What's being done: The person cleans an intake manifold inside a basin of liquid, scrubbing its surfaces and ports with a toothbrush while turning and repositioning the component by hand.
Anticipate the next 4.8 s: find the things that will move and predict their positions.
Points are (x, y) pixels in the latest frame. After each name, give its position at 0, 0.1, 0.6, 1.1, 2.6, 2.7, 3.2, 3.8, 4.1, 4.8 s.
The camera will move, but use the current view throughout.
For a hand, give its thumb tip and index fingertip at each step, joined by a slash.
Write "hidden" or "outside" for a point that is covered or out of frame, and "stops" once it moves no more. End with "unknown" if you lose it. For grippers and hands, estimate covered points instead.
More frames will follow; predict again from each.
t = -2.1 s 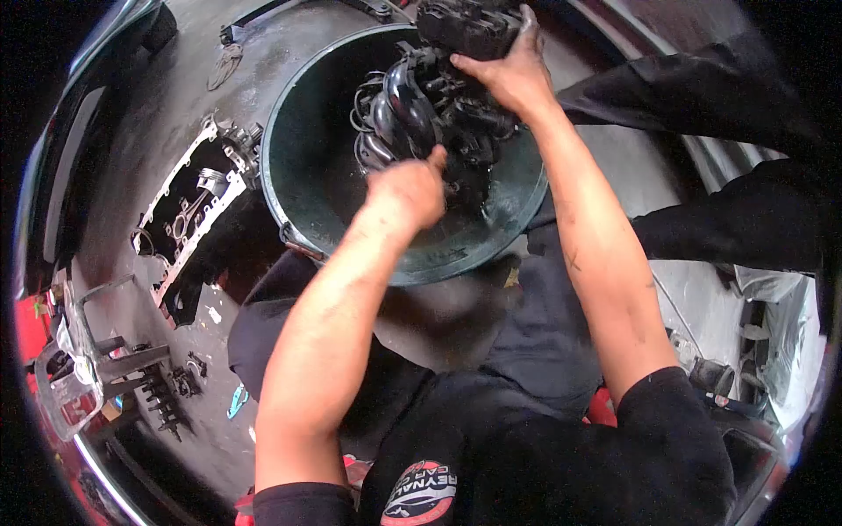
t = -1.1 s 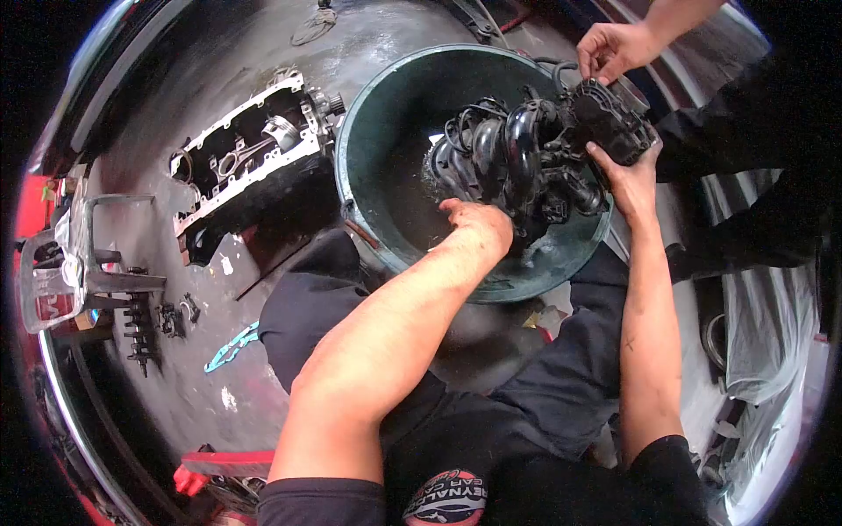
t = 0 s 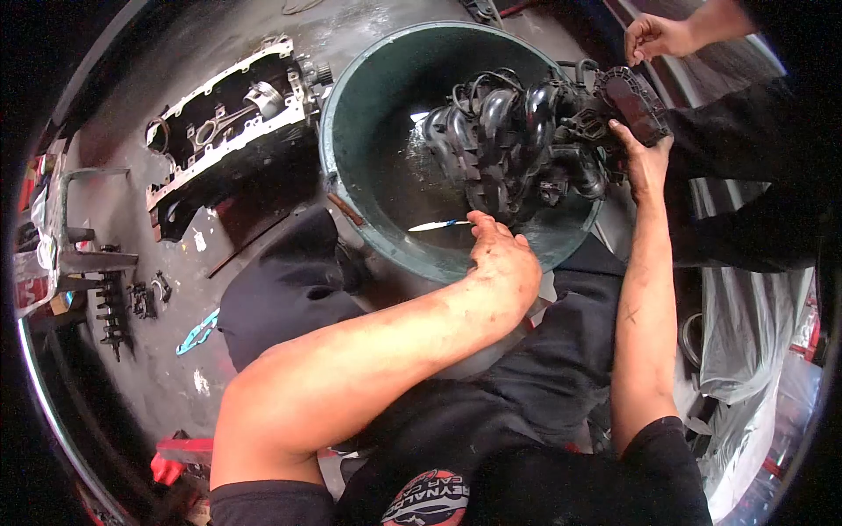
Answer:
black intake manifold: (533, 135) (534, 136) (536, 141) (539, 150) stops
left hand: (502, 274)/(510, 238) (502, 276)/(510, 239) (499, 281)/(510, 236) (502, 286)/(508, 246) (393, 144)/(387, 128) (395, 145)/(386, 138) (384, 134)/(370, 122) (537, 274)/(543, 228) (495, 261)/(498, 228) (494, 287)/(504, 246)
right hand: (614, 123)/(651, 122) (614, 124)/(652, 123) (618, 145)/(654, 135) (626, 164)/(641, 147) (625, 179)/(642, 158) (632, 175)/(644, 154) (676, 146)/(654, 140) (670, 147)/(660, 147) stops

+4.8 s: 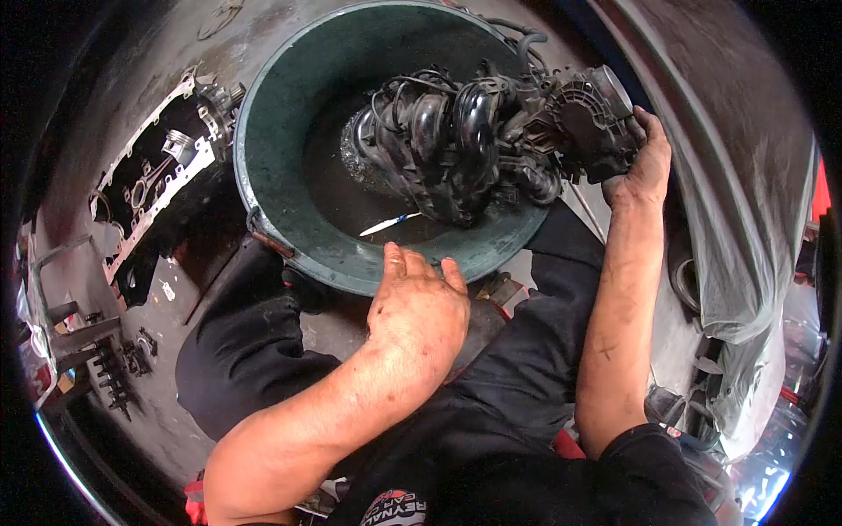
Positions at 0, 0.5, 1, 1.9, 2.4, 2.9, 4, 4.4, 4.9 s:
black intake manifold: (476, 135) (483, 138) (484, 139) (479, 141) (479, 142) (484, 139) (495, 137) (514, 136) (510, 135)
left hand: (434, 312)/(440, 260) (431, 307)/(439, 263) (435, 311)/(440, 267) (430, 314)/(434, 266) (427, 309)/(430, 264) (436, 321)/(438, 272) (427, 315)/(430, 271) (432, 329)/(433, 273) (436, 323)/(436, 275)

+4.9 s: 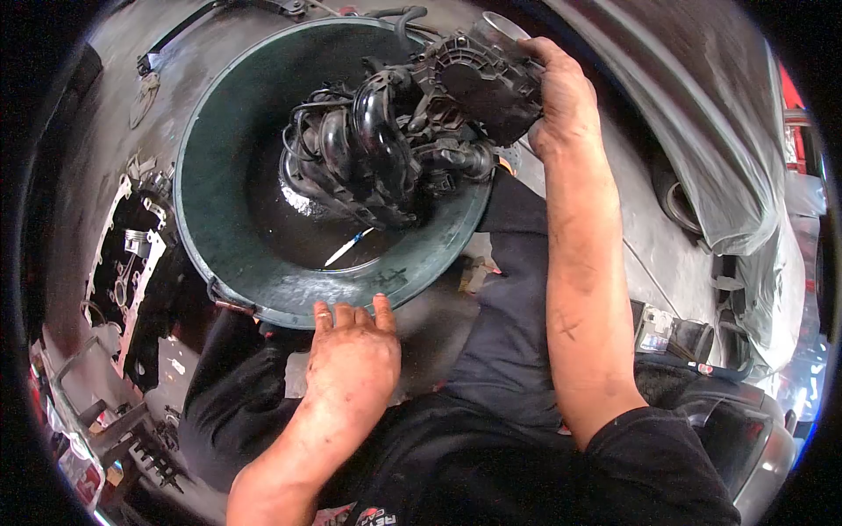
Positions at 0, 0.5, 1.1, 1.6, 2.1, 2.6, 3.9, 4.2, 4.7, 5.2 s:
black intake manifold: (397, 131) (391, 139) (379, 130) (377, 127) (374, 133) (375, 140) (394, 138) (391, 139) (387, 144) (387, 146)
left hand: (384, 345)/(373, 298) (379, 326)/(376, 273) (395, 164)/(384, 158) (387, 150)/(383, 160) (399, 172)/(390, 147) (390, 205)/(390, 149) (416, 316)/(409, 278) (419, 317)/(412, 278) (423, 316)/(412, 278) (411, 306)/(403, 282)
right hand: (527, 39)/(514, 45) (524, 39)/(514, 46) (491, 57)/(511, 61) (485, 64)/(508, 66) (498, 54)/(505, 60) (503, 51)/(508, 55) (538, 33)/(520, 34) (535, 27)/(526, 30) (511, 18)/(547, 23) (473, 22)/(523, 13)

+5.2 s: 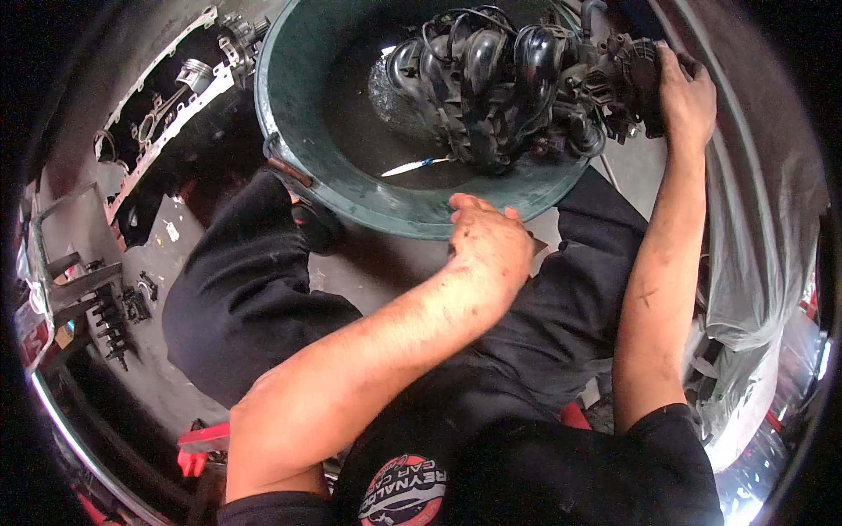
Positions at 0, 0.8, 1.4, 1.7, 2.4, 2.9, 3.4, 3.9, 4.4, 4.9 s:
black intake manifold: (526, 89) (551, 74) (531, 81) (519, 84) (515, 67) stops
white and blue toothbrush: (413, 166) (408, 145) (403, 128) (421, 104) (416, 78) (412, 83) (397, 66) (417, 89) (403, 59) (361, 116)
left hand: (502, 241)/(496, 215) (422, 176)/(417, 173) (399, 155)/(391, 152) (423, 123)/(423, 137) (420, 104)/(423, 112) (416, 98)/(419, 112) (406, 74)/(428, 84) (427, 98)/(451, 108) (409, 74)/(423, 83) (374, 115)/(387, 113)
right hand: (660, 44)/(688, 59) (646, 47)/(674, 69) (650, 47)/(671, 66) (650, 46)/(671, 67) (652, 46)/(686, 73) (652, 42)/(681, 72) (654, 49)/(686, 77) (651, 43)/(685, 75) (652, 45)/(692, 80) (652, 45)/(684, 75)

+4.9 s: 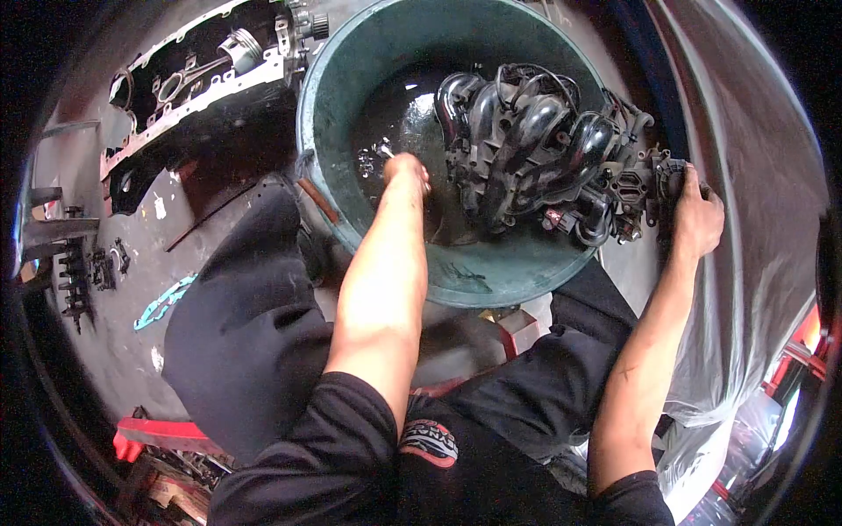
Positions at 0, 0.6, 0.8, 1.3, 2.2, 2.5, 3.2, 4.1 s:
white and blue toothbrush: (389, 153) (437, 136) (454, 105) (388, 161) (469, 77) (436, 94) (461, 85) (445, 94)
left hand: (403, 155)/(416, 156) (445, 146)/(443, 158) (460, 113)/(456, 126) (405, 168)/(413, 170) (456, 89)/(445, 84) (432, 106)/(421, 111) (449, 94)/(436, 101) (426, 96)/(420, 92)

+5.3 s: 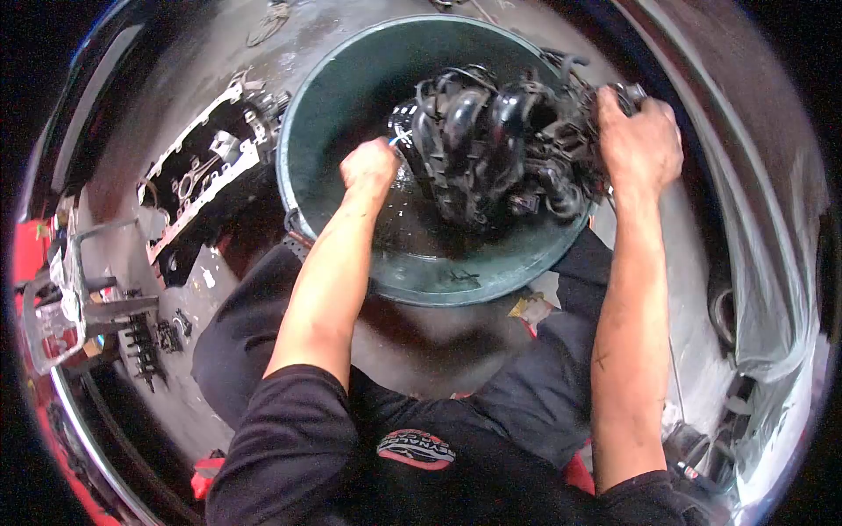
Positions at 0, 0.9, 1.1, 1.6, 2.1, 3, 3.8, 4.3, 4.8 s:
black intake manifold: (503, 142) (504, 146) (508, 145) (515, 144) (514, 142) (515, 143) (520, 143) (514, 147) (511, 143)
white and blue toothbrush: (396, 139) (397, 168) (421, 216) (397, 196) (409, 150) (411, 172) (412, 182) (401, 214) (407, 185)
left hand: (391, 147)/(383, 154) (395, 183)/(390, 196) (405, 225)/(394, 224) (370, 185)/(369, 178) (384, 139)/(386, 134) (382, 172)/(375, 165) (382, 187)/(380, 181) (379, 211)/(374, 207) (424, 201)/(432, 204)

